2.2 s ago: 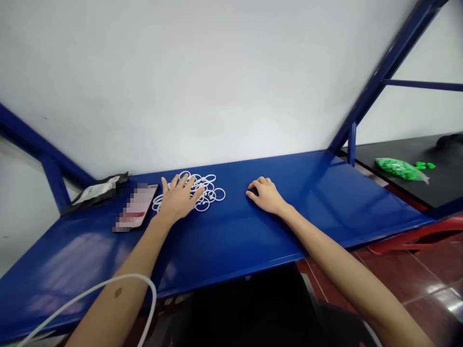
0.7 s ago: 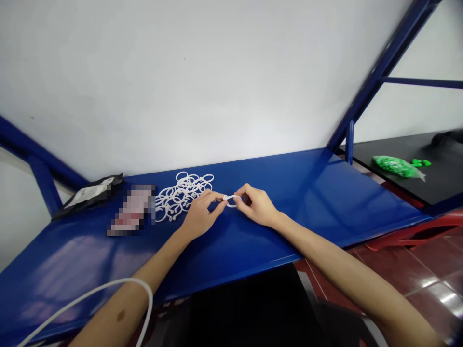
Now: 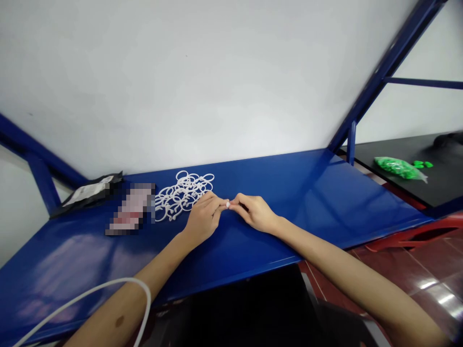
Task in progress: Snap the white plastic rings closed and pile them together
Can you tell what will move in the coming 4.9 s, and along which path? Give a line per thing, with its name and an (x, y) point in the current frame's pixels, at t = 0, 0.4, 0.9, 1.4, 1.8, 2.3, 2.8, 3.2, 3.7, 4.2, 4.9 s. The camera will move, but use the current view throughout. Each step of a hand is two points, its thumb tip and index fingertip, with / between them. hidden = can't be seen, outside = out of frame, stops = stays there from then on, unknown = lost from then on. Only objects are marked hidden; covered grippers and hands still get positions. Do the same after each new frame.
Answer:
white plastic ring: (231, 204) (252, 185) (273, 180) stops
white plastic ring: hidden hidden (224, 194) (234, 199) (234, 206) (229, 203) (229, 204) (230, 202) (234, 197) (234, 197) (238, 206)
left hand: (224, 203)/(228, 206) (213, 197)/(212, 192) (218, 199)/(221, 200) (223, 197)/(222, 188) (229, 206)/(227, 207) (222, 199)/(226, 201) (221, 202)/(228, 205) (221, 200)/(227, 203) (225, 199)/(226, 196) (224, 199)/(225, 198) (225, 203)/(227, 207)
right hand: (231, 206)/(231, 209) (250, 184)/(251, 185) (239, 192)/(238, 185) (234, 195)/(236, 200) (233, 199)/(236, 204) (229, 205)/(229, 207) (229, 207)/(230, 210) (230, 204)/(232, 208) (233, 201)/(234, 203) (231, 207)/(229, 186) (233, 214)/(230, 204)

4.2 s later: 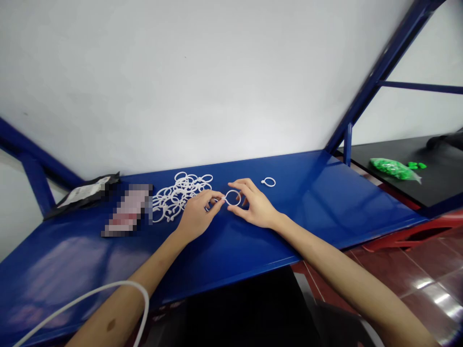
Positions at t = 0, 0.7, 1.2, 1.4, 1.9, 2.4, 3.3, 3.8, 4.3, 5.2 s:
white plastic ring: (233, 198) (237, 207) (267, 180) (267, 181) stops
white plastic ring: hidden hidden (221, 203) (226, 198) (229, 209) (258, 175) (264, 179) stops
white plastic ring: hidden hidden hidden hidden hidden hidden (226, 205) (227, 208) (228, 202) (256, 178)
left hand: (222, 200)/(224, 199) (224, 204)/(226, 208) (221, 206)/(220, 209) (223, 203)/(224, 205) (225, 206)/(226, 209) (210, 197)/(211, 193) (222, 204)/(231, 205) (225, 203)/(229, 202) (220, 200)/(223, 191) (219, 196)/(220, 199)
right hand: (230, 208)/(228, 187) (231, 215)/(229, 205) (258, 182)/(267, 174) (245, 187)/(244, 179) (232, 206)/(231, 210) (258, 181)/(257, 181) (231, 204)/(233, 207) (232, 202)/(231, 207) (232, 202)/(233, 203) (232, 207)/(229, 195)

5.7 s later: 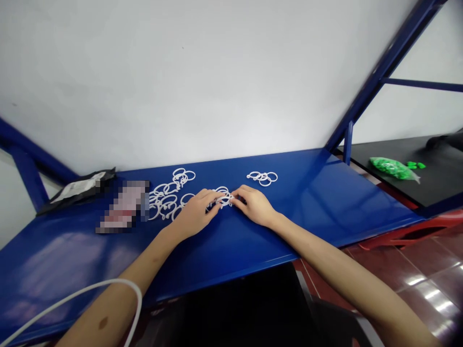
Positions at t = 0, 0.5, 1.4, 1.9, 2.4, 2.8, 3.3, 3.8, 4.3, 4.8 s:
white plastic ring: hidden hidden hidden hidden hidden (216, 202) (228, 198) (225, 201) (229, 198) (253, 177)
left hand: (221, 203)/(227, 198) (212, 191)/(219, 190) (207, 189)/(214, 190) (209, 187)/(214, 188) (206, 183)/(210, 184) (217, 191)/(219, 191) (224, 199)/(226, 198) (223, 198)/(224, 198) (222, 200)/(228, 196) (224, 201)/(226, 202)
right hand: (231, 200)/(230, 199) (230, 206)/(225, 199) (231, 206)/(227, 199) (219, 220)/(208, 205) (217, 218)/(213, 206) (221, 208)/(220, 205) (229, 201)/(226, 195) (228, 199)/(227, 202) (228, 198)/(228, 200) (245, 186)/(243, 181)

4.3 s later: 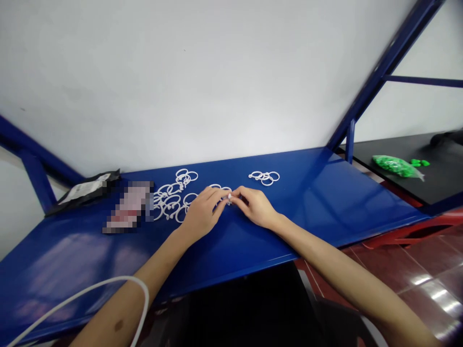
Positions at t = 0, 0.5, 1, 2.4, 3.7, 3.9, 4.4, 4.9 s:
white plastic ring: (231, 198) (255, 176) (255, 176) (255, 176) (255, 176) hidden hidden hidden
white plastic ring: hidden (227, 201) (228, 200) (230, 195) (231, 199) (255, 178) (256, 186) (257, 187)
left hand: (224, 200)/(230, 195) (226, 201)/(228, 202) (224, 197)/(225, 196) (223, 194)/(222, 190) (224, 199)/(228, 195) (220, 201)/(220, 194) (212, 199)/(215, 198) (222, 198)/(225, 196)
right hand: (231, 198)/(230, 200) (248, 186)/(245, 181) (231, 199)/(231, 197) (230, 198)/(233, 202) (230, 201)/(231, 201) (251, 178)/(251, 178) (247, 186)/(247, 183) (233, 201)/(230, 194)

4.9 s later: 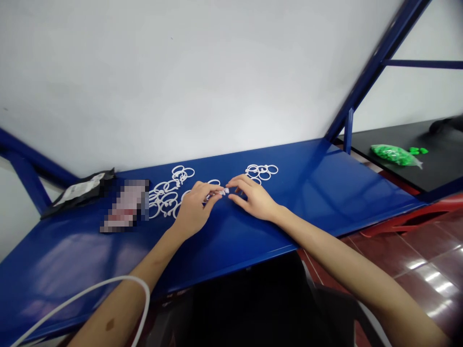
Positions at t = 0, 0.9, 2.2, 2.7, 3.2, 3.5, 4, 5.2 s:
white plastic ring: (223, 192) (230, 201) (262, 184) (262, 184) (262, 184) hidden hidden hidden
white plastic ring: hidden hidden (224, 193) (224, 194) (230, 201) (250, 176) hidden hidden
white plastic ring: hidden hidden hidden hidden (218, 194) (218, 194) (227, 195) (227, 202)
left hand: (220, 193)/(223, 191) (225, 201)/(229, 203) (221, 193)/(224, 192) (221, 193)/(223, 193) (225, 202)/(228, 203) (222, 199)/(220, 191) (222, 198)/(223, 203) (219, 201)/(228, 204)
right hand: (231, 196)/(227, 189) (228, 203)/(230, 204) (227, 198)/(225, 197) (229, 194)/(228, 196) (230, 201)/(230, 202) (241, 179)/(242, 180) (234, 194)/(229, 183) (229, 205)/(229, 207)

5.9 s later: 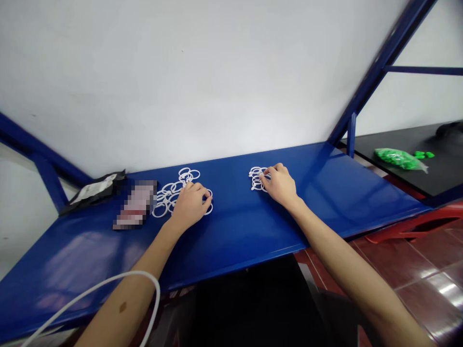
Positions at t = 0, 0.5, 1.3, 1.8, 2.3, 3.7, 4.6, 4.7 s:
white plastic ring: (206, 196) (231, 196) (232, 199) (232, 203) (266, 173) hidden hidden hidden
white plastic ring: hidden hidden hidden hidden hidden (234, 199) (232, 206) (233, 208)
left hand: (210, 196)/(208, 201) (228, 200)/(230, 202) (226, 198)/(229, 197) (227, 202)/(230, 207) (202, 192)/(205, 191) (225, 197)/(227, 191) (225, 199)/(227, 204) (224, 200)/(228, 206)
right hand: (262, 175)/(265, 174) (234, 190)/(231, 194) (232, 197)/(229, 200) (231, 206)/(230, 211) (264, 172)/(264, 175) (234, 194)/(238, 197) (233, 200)/(232, 203) (234, 202)/(230, 206)

